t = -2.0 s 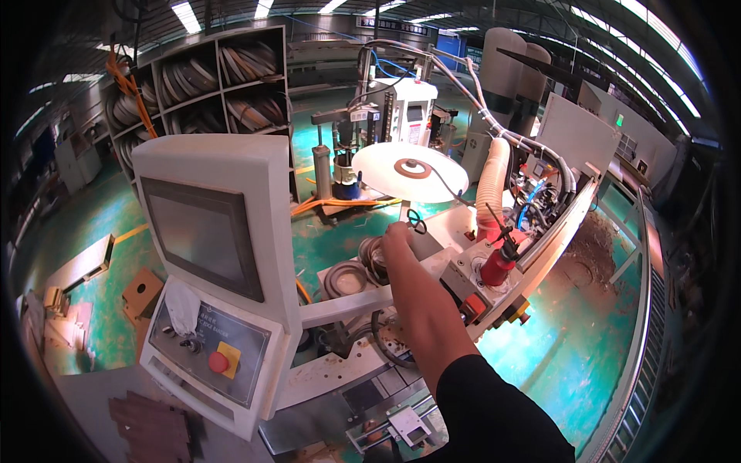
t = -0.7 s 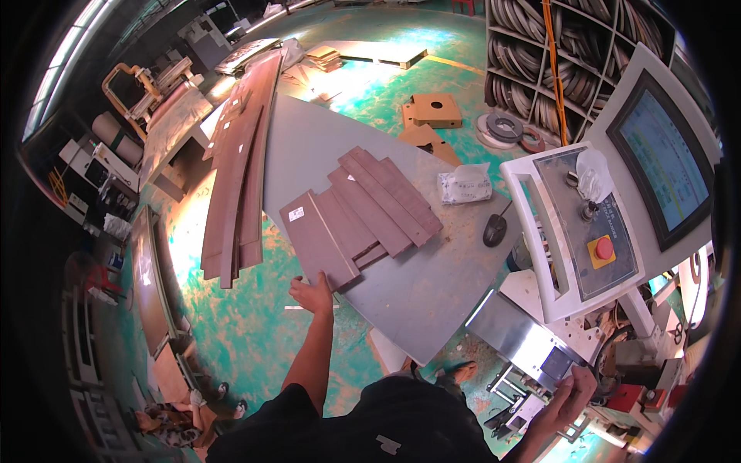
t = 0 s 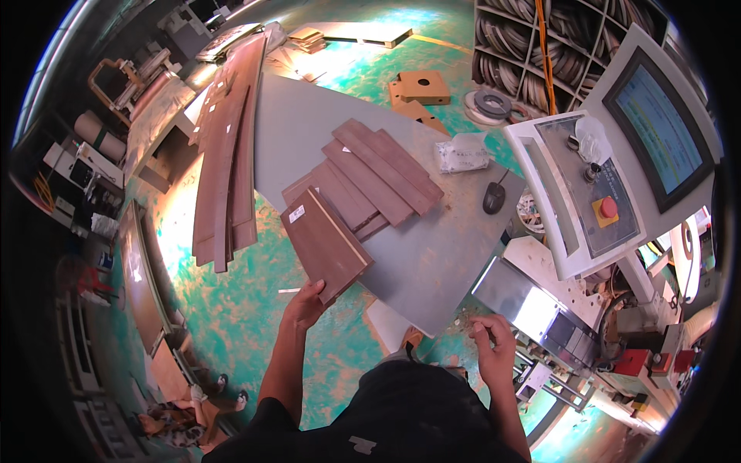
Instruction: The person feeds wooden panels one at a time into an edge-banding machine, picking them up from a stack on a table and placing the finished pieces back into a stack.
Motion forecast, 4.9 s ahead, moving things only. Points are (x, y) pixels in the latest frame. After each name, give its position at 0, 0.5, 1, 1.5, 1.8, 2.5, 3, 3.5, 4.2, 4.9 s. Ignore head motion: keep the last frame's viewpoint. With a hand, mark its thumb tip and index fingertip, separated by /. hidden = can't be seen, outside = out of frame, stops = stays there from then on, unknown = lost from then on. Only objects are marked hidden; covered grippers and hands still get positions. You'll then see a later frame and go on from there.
wide grooved brown panel: (325, 245) (437, 330) (519, 341) (520, 318) (522, 311) (546, 335) (579, 359) hidden hidden hidden
long narrow brown board: (381, 170) (381, 170) (381, 170) (381, 170) (381, 170) (381, 170) (381, 170) (381, 170) (372, 186) (424, 248)
left hand: (320, 282)/(328, 270) (420, 353)/(425, 334) (460, 322)/(462, 320) (460, 297)/(457, 308) (461, 290)/(457, 308) (501, 317)/(491, 338) (547, 346)/(535, 367) (385, 229)/(391, 238) (404, 233)/(412, 243) (468, 342)/(474, 337)
right hand: (478, 330)/(475, 324) (484, 378)/(481, 363) (557, 374)/(551, 365) (527, 347)/(514, 343) (531, 339)/(510, 339) (562, 361)/(544, 364) (573, 376)/(559, 380) (528, 377)/(527, 372) (494, 350)/(491, 346) (473, 327)/(476, 318)

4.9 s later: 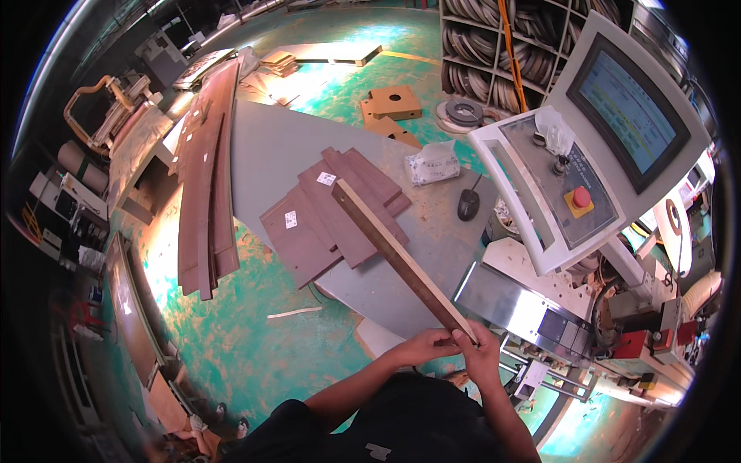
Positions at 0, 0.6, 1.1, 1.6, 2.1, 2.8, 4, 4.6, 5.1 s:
long narrow brown board: (403, 260) (504, 342) (512, 304) (525, 300) (539, 308) (575, 323) hidden hidden hidden
long narrow brown board: (366, 196) (366, 196) (366, 196) (366, 196) (366, 196) (366, 196) (454, 292) (485, 293) (498, 287)
left hand: (457, 350)/(463, 344) (438, 290)/(443, 277) (437, 282)/(443, 258) (455, 270)/(453, 258) (478, 284)/(468, 274) (547, 322)/(537, 311) (454, 338)/(454, 317) (480, 305)/(491, 284) (478, 283)/(479, 261)
right hand: (460, 334)/(462, 325) (541, 385)/(538, 377) (534, 320)/(526, 324) (525, 301)/(512, 308) (546, 316)/(533, 322) (543, 352)/(530, 360) (493, 347)/(490, 342) (537, 335)/(528, 333) (526, 299)/(514, 303)

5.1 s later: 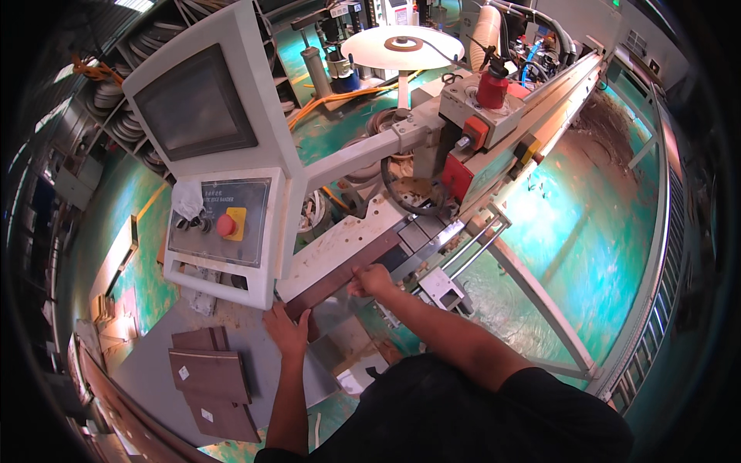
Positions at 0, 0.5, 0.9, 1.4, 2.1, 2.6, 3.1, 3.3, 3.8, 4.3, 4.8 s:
long narrow brown board: (342, 275) (339, 275) (353, 275) (359, 273) (377, 253) hidden hidden hidden hidden hidden hidden
wide grooved brown panel: (210, 376) (210, 376) (210, 376) (210, 376) (210, 376) (210, 376) (221, 379) (247, 380) (322, 331) (352, 294) (361, 291)
left hand: (307, 313)/(285, 306) (289, 324)/(283, 316) (304, 316)/(295, 313) (317, 309)/(306, 309) (367, 269)/(353, 272) (265, 364)/(283, 361) (270, 382)/(273, 378) (315, 378)/(313, 373) (336, 376)/(304, 359) (339, 348)/(326, 325) (336, 353)/(324, 323)
right hand: (352, 266)/(351, 279) (357, 263)/(358, 283) (374, 253)/(374, 269) (388, 245)/(388, 260) (399, 257)/(404, 273) (406, 313)/(408, 314) (359, 345)/(362, 345) (313, 356)/(314, 354) (385, 295)/(381, 297) (401, 297)/(399, 304) (383, 294)/(380, 300)

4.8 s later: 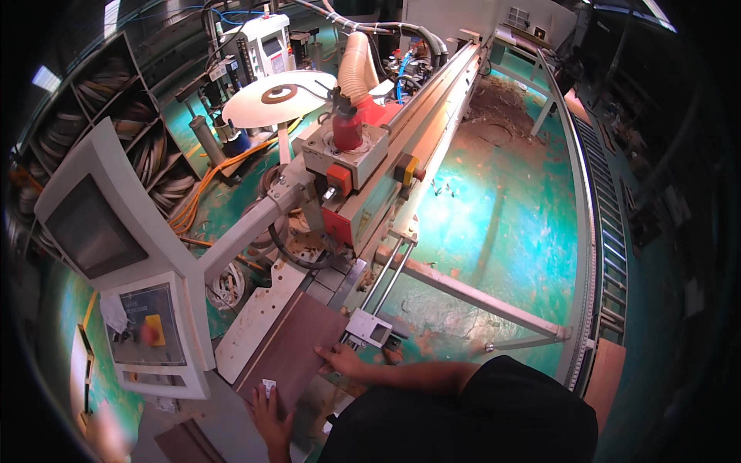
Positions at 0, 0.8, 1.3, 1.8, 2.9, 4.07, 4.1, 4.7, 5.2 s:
wide grooved brown panel: (292, 353) (304, 331) (305, 326) (317, 323) (368, 246) hidden hidden hidden hidden
short narrow brown board: hidden hidden hidden hidden outside outside outside (254, 424) (284, 395)
left hand: (297, 413)/(274, 390) (308, 400)/(285, 375) (311, 396)/(289, 372) (321, 384)/(299, 357) (233, 460)/outside outside outside (302, 454)/(277, 434) (320, 408)/(279, 397)
right hand: (316, 347)/(317, 353) (331, 331)/(332, 340) (335, 327)/(336, 339) (345, 315)/(345, 323) (373, 297)/(378, 307) (349, 352)/(353, 357) (348, 353)/(352, 357) (291, 399)/(296, 400) (307, 377)/(306, 372)

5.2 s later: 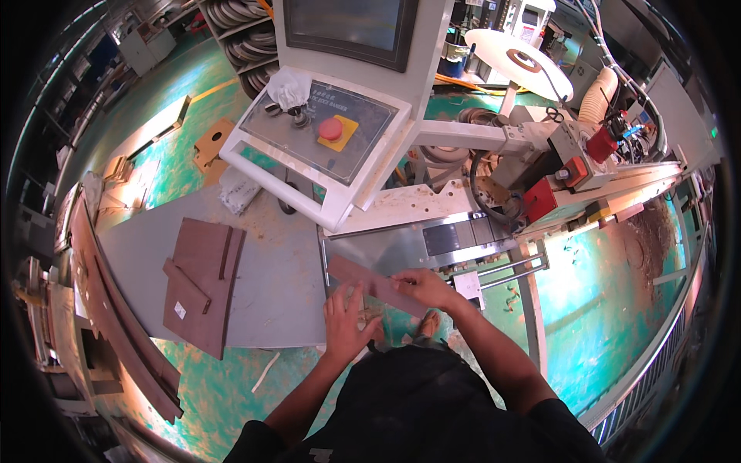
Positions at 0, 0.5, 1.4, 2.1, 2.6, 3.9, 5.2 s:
short narrow brown board: (377, 286) (407, 245) (407, 231) (437, 231) (470, 224) hidden hidden
short narrow brown board: (186, 286) (186, 286) (186, 286) (186, 286) (186, 286) (313, 294) (412, 232)
left hand: (378, 320)/(360, 283) (378, 263)/(374, 242) (370, 249)/(359, 247) (416, 246)/(408, 243) (467, 236)/(455, 231) (356, 308)/(352, 290) (373, 252)/(362, 249)
right hand: (396, 287)/(394, 282) (434, 258)/(434, 262) (412, 233)/(404, 253) (457, 229)/(449, 242) (476, 263)/(470, 274) (384, 315)/(378, 286) (410, 234)/(401, 249)

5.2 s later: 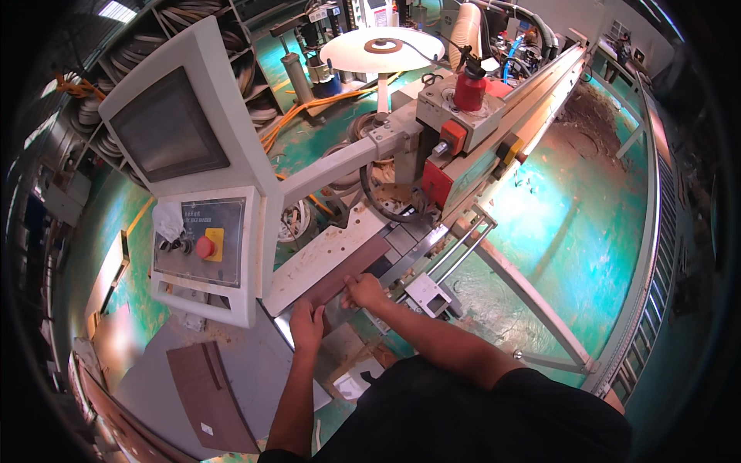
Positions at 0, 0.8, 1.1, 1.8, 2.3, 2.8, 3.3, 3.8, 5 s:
short narrow brown board: (342, 275) (356, 264) (366, 255) (374, 248) (383, 251) hidden hidden hidden hidden
small rectangular brown panel: (193, 367) (193, 367) (193, 367) (193, 367) (193, 367) (193, 370) (191, 381) (205, 401) (345, 315)
left hand: (321, 308)/(311, 312) (327, 303)/(318, 306) (343, 290)/(333, 294) (364, 275)/(356, 277) (388, 253)/(379, 258) (220, 377)/(201, 374) (210, 370)/(191, 391) (199, 415)/(214, 397) (346, 364)/(330, 336)
right hand: (344, 276)/(345, 292) (350, 271)/(352, 290) (366, 259)/(368, 276) (388, 242)/(387, 257) (425, 263)/(426, 275) (410, 297)/(414, 305) (394, 322)/(398, 326) (353, 350)/(353, 348) (393, 304)/(386, 309)

